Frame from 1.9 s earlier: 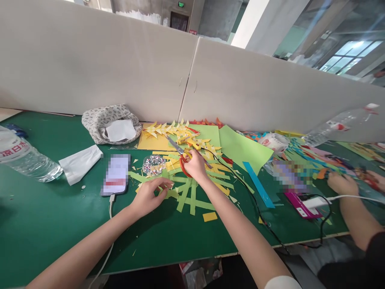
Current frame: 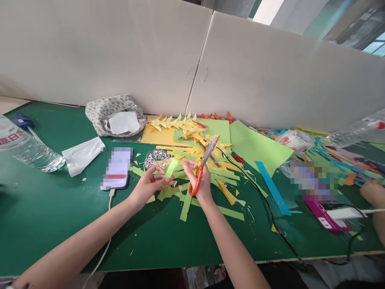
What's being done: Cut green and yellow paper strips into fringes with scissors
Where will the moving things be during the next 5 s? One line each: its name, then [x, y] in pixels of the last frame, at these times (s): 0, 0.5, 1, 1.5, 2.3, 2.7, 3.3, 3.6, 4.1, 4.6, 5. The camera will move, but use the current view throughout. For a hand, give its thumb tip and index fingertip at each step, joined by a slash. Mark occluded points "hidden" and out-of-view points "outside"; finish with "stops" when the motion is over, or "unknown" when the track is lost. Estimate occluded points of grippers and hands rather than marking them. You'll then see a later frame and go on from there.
orange and yellow handled scissors: [201, 165] [199, 164] [199, 165] [200, 166] [202, 166] [202, 166] [201, 166] [201, 167] [209, 165] [209, 164] [207, 168]
light green paper strip: [171, 168] [177, 172] [178, 172] [179, 173] [180, 171] [179, 171] [179, 172] [178, 173] [180, 178] [177, 173] [174, 166]
left hand: [171, 179]/[164, 175] [170, 176]/[166, 176] [172, 181]/[167, 174] [172, 181]/[168, 174] [170, 179]/[168, 174] [170, 180]/[170, 176] [173, 182]/[171, 177] [172, 183]/[170, 183] [176, 188]/[172, 188] [167, 176]/[165, 176] [160, 165]/[158, 155]
right hand: [184, 168]/[190, 167] [179, 171]/[191, 168] [180, 170]/[193, 168] [180, 170]/[193, 167] [181, 170]/[193, 165] [181, 170]/[193, 166] [179, 170]/[192, 167] [181, 170]/[193, 167] [190, 164]/[200, 165] [191, 164]/[201, 166] [187, 170]/[197, 170]

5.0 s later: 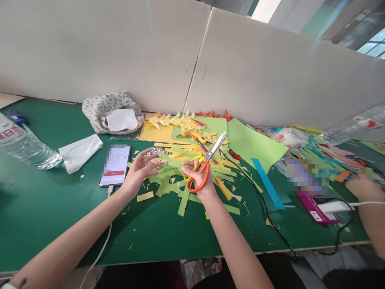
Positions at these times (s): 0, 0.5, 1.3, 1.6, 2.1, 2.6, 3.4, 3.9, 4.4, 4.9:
orange and yellow handled scissors: [205, 164] [195, 173] [186, 173] [185, 174] [170, 176] [183, 173] [195, 166] [191, 169] [181, 174] [182, 173]
light green paper strip: [173, 162] [168, 163] [162, 167] [162, 168] [156, 163] [169, 183] [168, 167] [170, 164] [159, 164] [161, 163]
left hand: [159, 161]/[156, 151] [168, 175]/[169, 173] [164, 168]/[162, 169] [162, 166]/[161, 168] [155, 162]/[153, 163] [171, 178]/[168, 178] [156, 161]/[154, 158] [149, 155]/[150, 152] [169, 173]/[170, 174] [167, 172]/[166, 175]
right hand: [185, 167]/[195, 166] [173, 176]/[185, 174] [168, 178]/[178, 176] [169, 179]/[177, 175] [164, 182]/[175, 171] [171, 176]/[178, 173] [180, 170]/[189, 167] [177, 172]/[186, 170] [168, 177]/[177, 174] [169, 177]/[177, 173]

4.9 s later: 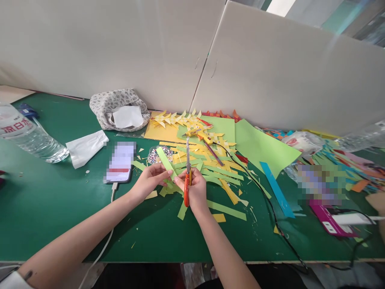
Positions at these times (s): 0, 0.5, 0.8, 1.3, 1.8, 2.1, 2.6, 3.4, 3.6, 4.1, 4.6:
orange and yellow handled scissors: [188, 174] [184, 175] [179, 177] [180, 178] [179, 179] [179, 179] [179, 179] [189, 176] [193, 173] [181, 176] [182, 177]
light green paper strip: [167, 163] [153, 154] [151, 153] [152, 153] [154, 153] [155, 151] [155, 151] [154, 153] [157, 153] [169, 162] [167, 165]
left hand: [173, 172]/[171, 175] [166, 164]/[163, 166] [164, 162]/[162, 162] [164, 163]/[163, 163] [165, 164]/[165, 161] [164, 164]/[165, 160] [164, 163]/[164, 161] [165, 163]/[163, 165] [165, 164]/[163, 166] [175, 175]/[172, 173] [172, 171]/[170, 173]
right hand: [174, 178]/[183, 174] [175, 177]/[186, 170] [174, 180]/[184, 170] [174, 181]/[184, 172] [174, 181]/[182, 172] [174, 181]/[183, 176] [174, 182]/[184, 180] [181, 174]/[189, 172] [186, 172]/[195, 166] [174, 180]/[179, 176] [176, 182]/[180, 177]

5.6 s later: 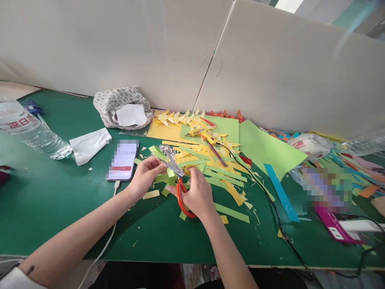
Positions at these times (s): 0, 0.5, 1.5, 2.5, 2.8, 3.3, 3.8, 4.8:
orange and yellow handled scissors: [180, 179] [180, 179] [195, 174] [183, 178] [180, 179] [181, 179] [182, 179] [189, 177]
light green paper strip: [161, 159] [161, 158] [172, 169] [168, 162] [168, 163] [169, 165] [170, 166] [171, 171]
left hand: [167, 165]/[168, 163] [167, 164]/[168, 164] [177, 173]/[174, 175] [168, 162]/[166, 163] [167, 163]/[166, 164] [169, 164]/[167, 165] stops
right hand: [174, 184]/[185, 174] [174, 184]/[185, 178] [180, 177]/[187, 175] [176, 182]/[188, 172] [172, 184]/[184, 176] [173, 183]/[186, 179] [175, 183]/[188, 183] [179, 181]/[185, 176]

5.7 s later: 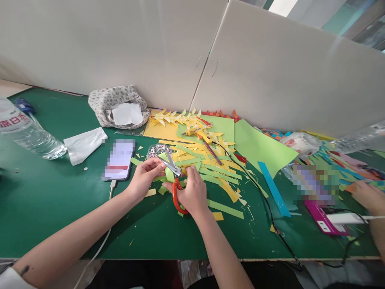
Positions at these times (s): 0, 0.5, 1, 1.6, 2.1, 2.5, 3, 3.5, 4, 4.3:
orange and yellow handled scissors: [177, 178] [177, 178] [178, 178] [191, 173] [201, 168] [208, 169] [198, 171] [183, 175] [176, 176] [176, 176]
light green paper strip: [168, 169] [168, 170] [169, 171] [168, 179] [176, 172] [174, 163] [166, 158] [164, 153] [159, 149] [160, 150]
left hand: [166, 165]/[164, 166] [167, 165]/[164, 166] [167, 164]/[165, 166] [170, 170]/[168, 171] [173, 176]/[171, 177] [152, 153]/[158, 159] [173, 172]/[171, 172] [168, 164]/[166, 165] [165, 163]/[163, 164] [165, 163]/[163, 165]
right hand: [171, 180]/[182, 177] [172, 181]/[183, 179] [172, 181]/[185, 181] [178, 176]/[187, 178] [182, 174]/[192, 171] [190, 169]/[199, 168] [179, 174]/[189, 172] [175, 177]/[185, 168] [175, 177]/[183, 171] [174, 178]/[183, 173]

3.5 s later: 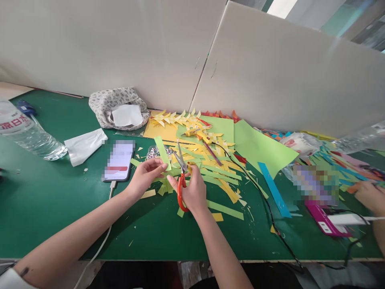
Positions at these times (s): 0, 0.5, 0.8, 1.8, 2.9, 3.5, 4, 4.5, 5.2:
light green paper strip: [163, 153] [158, 150] [160, 150] [159, 152] [164, 154] [171, 161] [172, 167] [167, 166] [163, 162]
left hand: [167, 165]/[166, 166] [164, 163]/[162, 165] [164, 164]/[163, 165] [165, 165]/[164, 166] [168, 168]/[166, 168] [174, 175]/[172, 175] [169, 168]/[169, 160] [168, 167]/[168, 167] [163, 163]/[162, 165]
right hand: [175, 177]/[185, 169] [174, 178]/[182, 172] [173, 179]/[182, 174] [172, 179]/[182, 179] [170, 182]/[183, 184] [174, 178]/[183, 175] [175, 180]/[183, 176] [173, 181]/[181, 177] [169, 181]/[180, 174]

